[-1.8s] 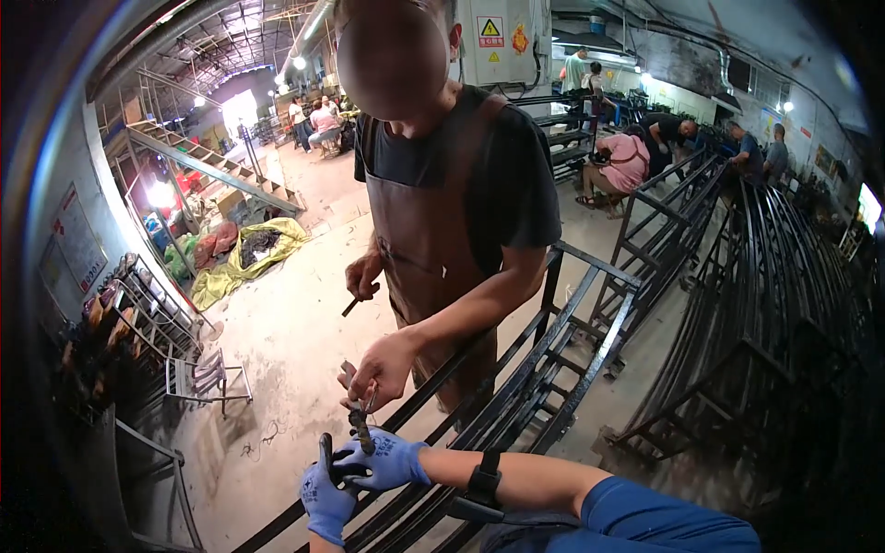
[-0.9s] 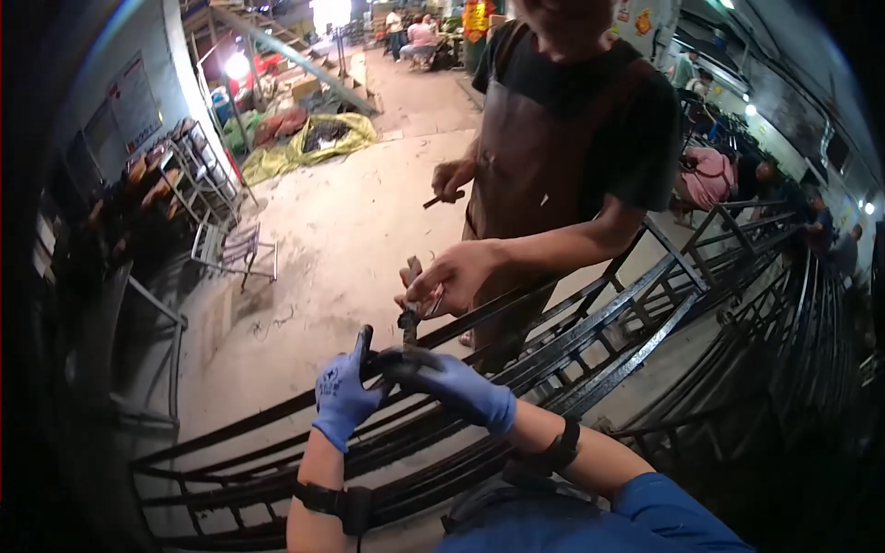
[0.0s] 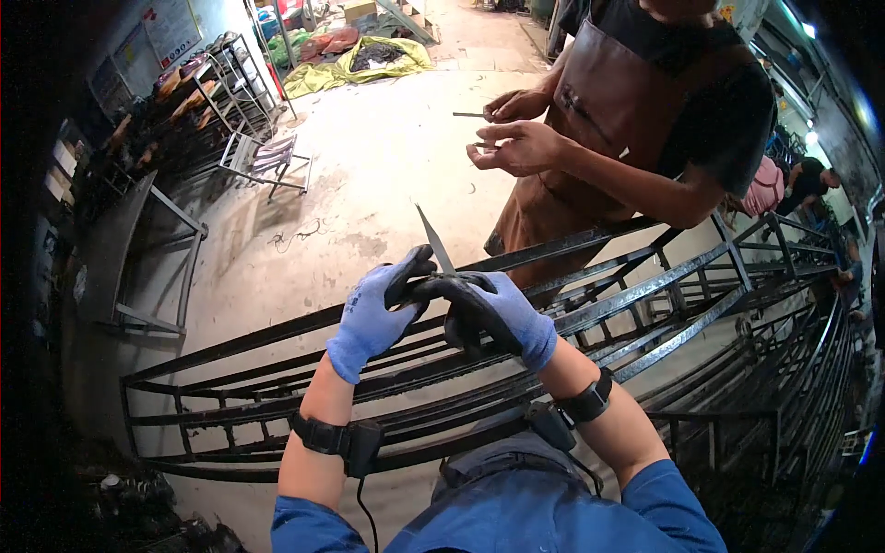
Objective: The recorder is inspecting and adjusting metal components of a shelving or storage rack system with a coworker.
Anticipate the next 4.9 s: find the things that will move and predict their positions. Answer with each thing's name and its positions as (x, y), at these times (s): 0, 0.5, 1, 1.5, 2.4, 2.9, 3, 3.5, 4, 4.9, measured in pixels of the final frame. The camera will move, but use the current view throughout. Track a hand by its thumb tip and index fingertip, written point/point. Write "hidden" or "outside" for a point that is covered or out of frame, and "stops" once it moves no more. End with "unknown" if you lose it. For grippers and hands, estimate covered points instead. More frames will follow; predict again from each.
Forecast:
pointed metal scraper with dark handle: (445, 265) (430, 283) (422, 299) (427, 305) (424, 300) (423, 301) (422, 302) (410, 297) (631, 224) (803, 186)
left hand: (418, 303)/(424, 251) (411, 274)/(422, 247) (391, 260)/(410, 259) (379, 258)/(398, 257) (388, 261)/(410, 257) (385, 262)/(409, 260) (383, 262)/(407, 260) (370, 270)/(391, 262) (382, 258)/(401, 253) (412, 285)/(422, 267)
right hand: (447, 282)/(435, 297) (437, 295)/(428, 316) (428, 312)/(422, 334) (435, 319)/(429, 336) (425, 317)/(423, 324) (424, 321)/(422, 328) (423, 323)/(422, 327) (413, 317)/(409, 316) (647, 230)/(604, 213) (795, 190)/(786, 169)

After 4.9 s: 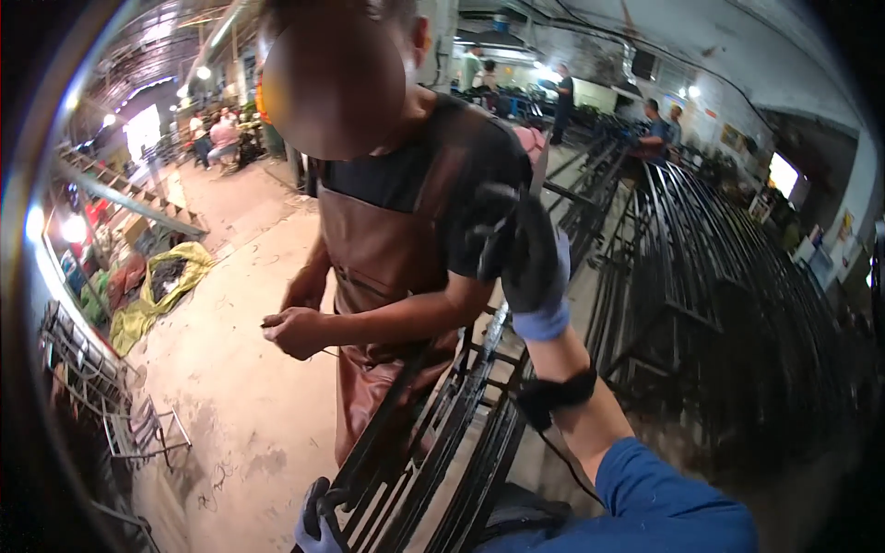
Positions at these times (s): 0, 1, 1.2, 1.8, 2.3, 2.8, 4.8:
pointed metal scraper with dark handle: (534, 194) (458, 317) (437, 366) (387, 424) (382, 441) (382, 443) (376, 449)
right hand: (524, 217)/(507, 203) (446, 349)/(430, 343) (437, 384)/(424, 378) (393, 436)/(379, 434) (393, 459)/(381, 456) (394, 460)/(380, 458) (394, 472)/(378, 459)

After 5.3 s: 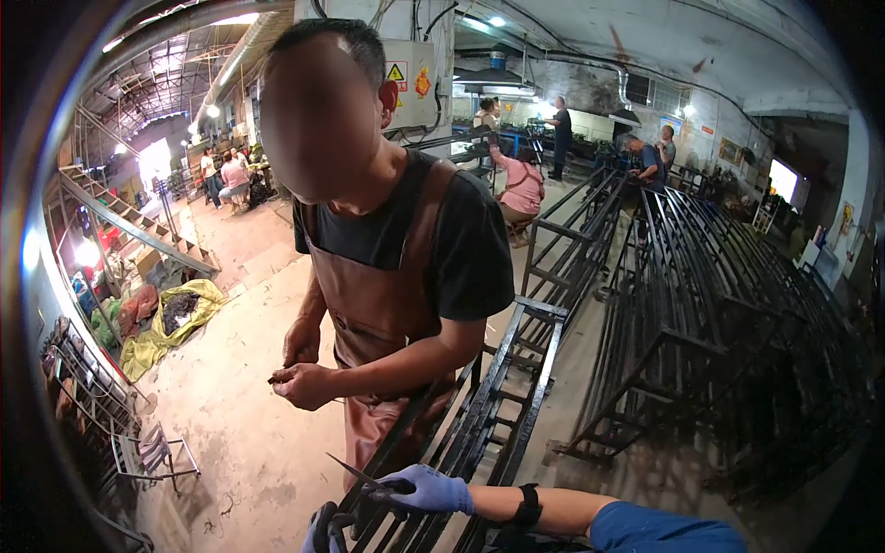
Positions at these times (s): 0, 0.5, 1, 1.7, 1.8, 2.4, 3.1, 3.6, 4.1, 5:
pointed metal scraper with dark handle: (366, 480) (359, 481) (411, 459) (437, 453) (435, 456) (430, 459) (434, 472) stops
left hand: (333, 526)/(326, 508) (327, 527)/(319, 509) (393, 518)/(388, 502) (410, 469)/(403, 453) (423, 466)/(420, 451) (436, 470)/(431, 461) (419, 465)/(430, 461) (406, 468)/(411, 460) (413, 461)/(419, 450) (403, 463)/(412, 450)
right hand: (380, 494)/(365, 485) (377, 498)/(368, 490) (430, 480)/(413, 472) (453, 473)/(440, 469) (453, 478)/(440, 472) (451, 487)/(443, 483) (455, 492)/(445, 487) (460, 497)/(433, 475) stops

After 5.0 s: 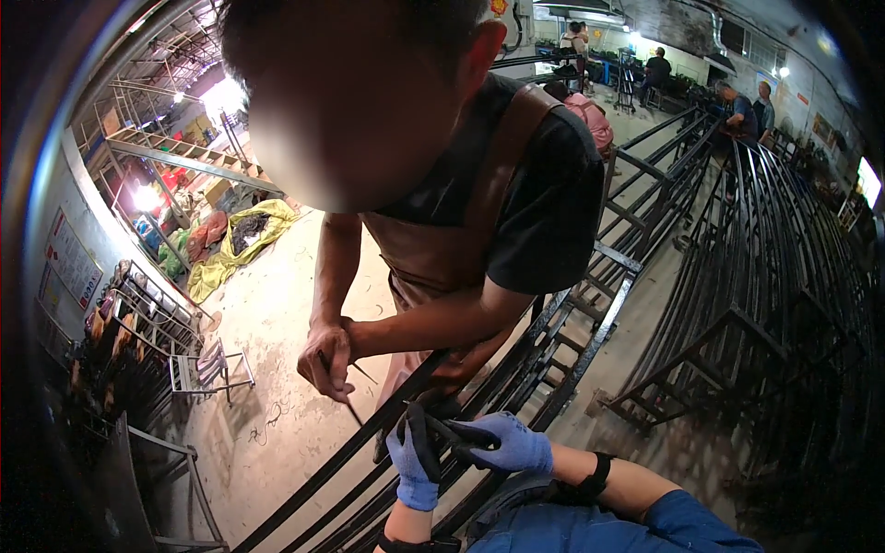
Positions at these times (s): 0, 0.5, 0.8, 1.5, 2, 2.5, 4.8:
left hand: (411, 407)/(428, 394) (411, 407)/(427, 404) (413, 407)/(433, 400) (410, 409)/(426, 398) (427, 419)/(430, 409) (430, 415)/(438, 409) (429, 419)/(431, 416)

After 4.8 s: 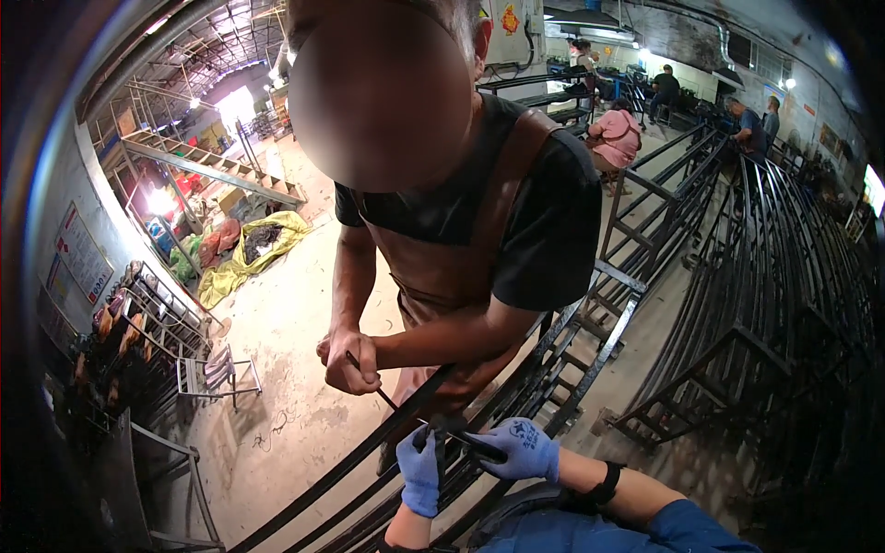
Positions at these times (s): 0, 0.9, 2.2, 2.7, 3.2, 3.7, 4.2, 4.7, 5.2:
pointed metal scraper with dark handle: (455, 435) (456, 436) (457, 438) (455, 436) (471, 425) stops
left hand: (433, 430)/(436, 427) (437, 427)/(438, 434) (437, 424)/(441, 431) (433, 423)/(441, 435) (444, 427)/(444, 420) (451, 431)/(451, 425) stops
right hand: (478, 458)/(457, 434) (480, 459)/(463, 441) (477, 460)/(459, 435) (477, 459)/(457, 434) (491, 445)/(472, 421) stops

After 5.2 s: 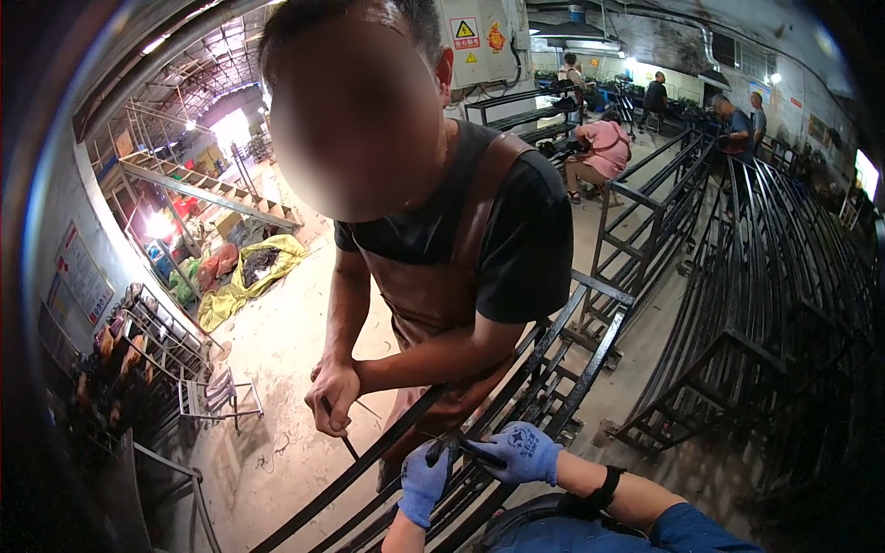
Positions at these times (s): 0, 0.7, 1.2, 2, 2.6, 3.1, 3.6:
pointed metal scraper with dark handle: (458, 442) (459, 443) (461, 443) (482, 426) (476, 430) stops
right hand: (485, 466)/(459, 438) (484, 466)/(461, 439) (486, 466)/(463, 443) (509, 439)/(500, 423) (500, 444)/(485, 426) (504, 444)/(487, 432) (501, 453)/(477, 432)

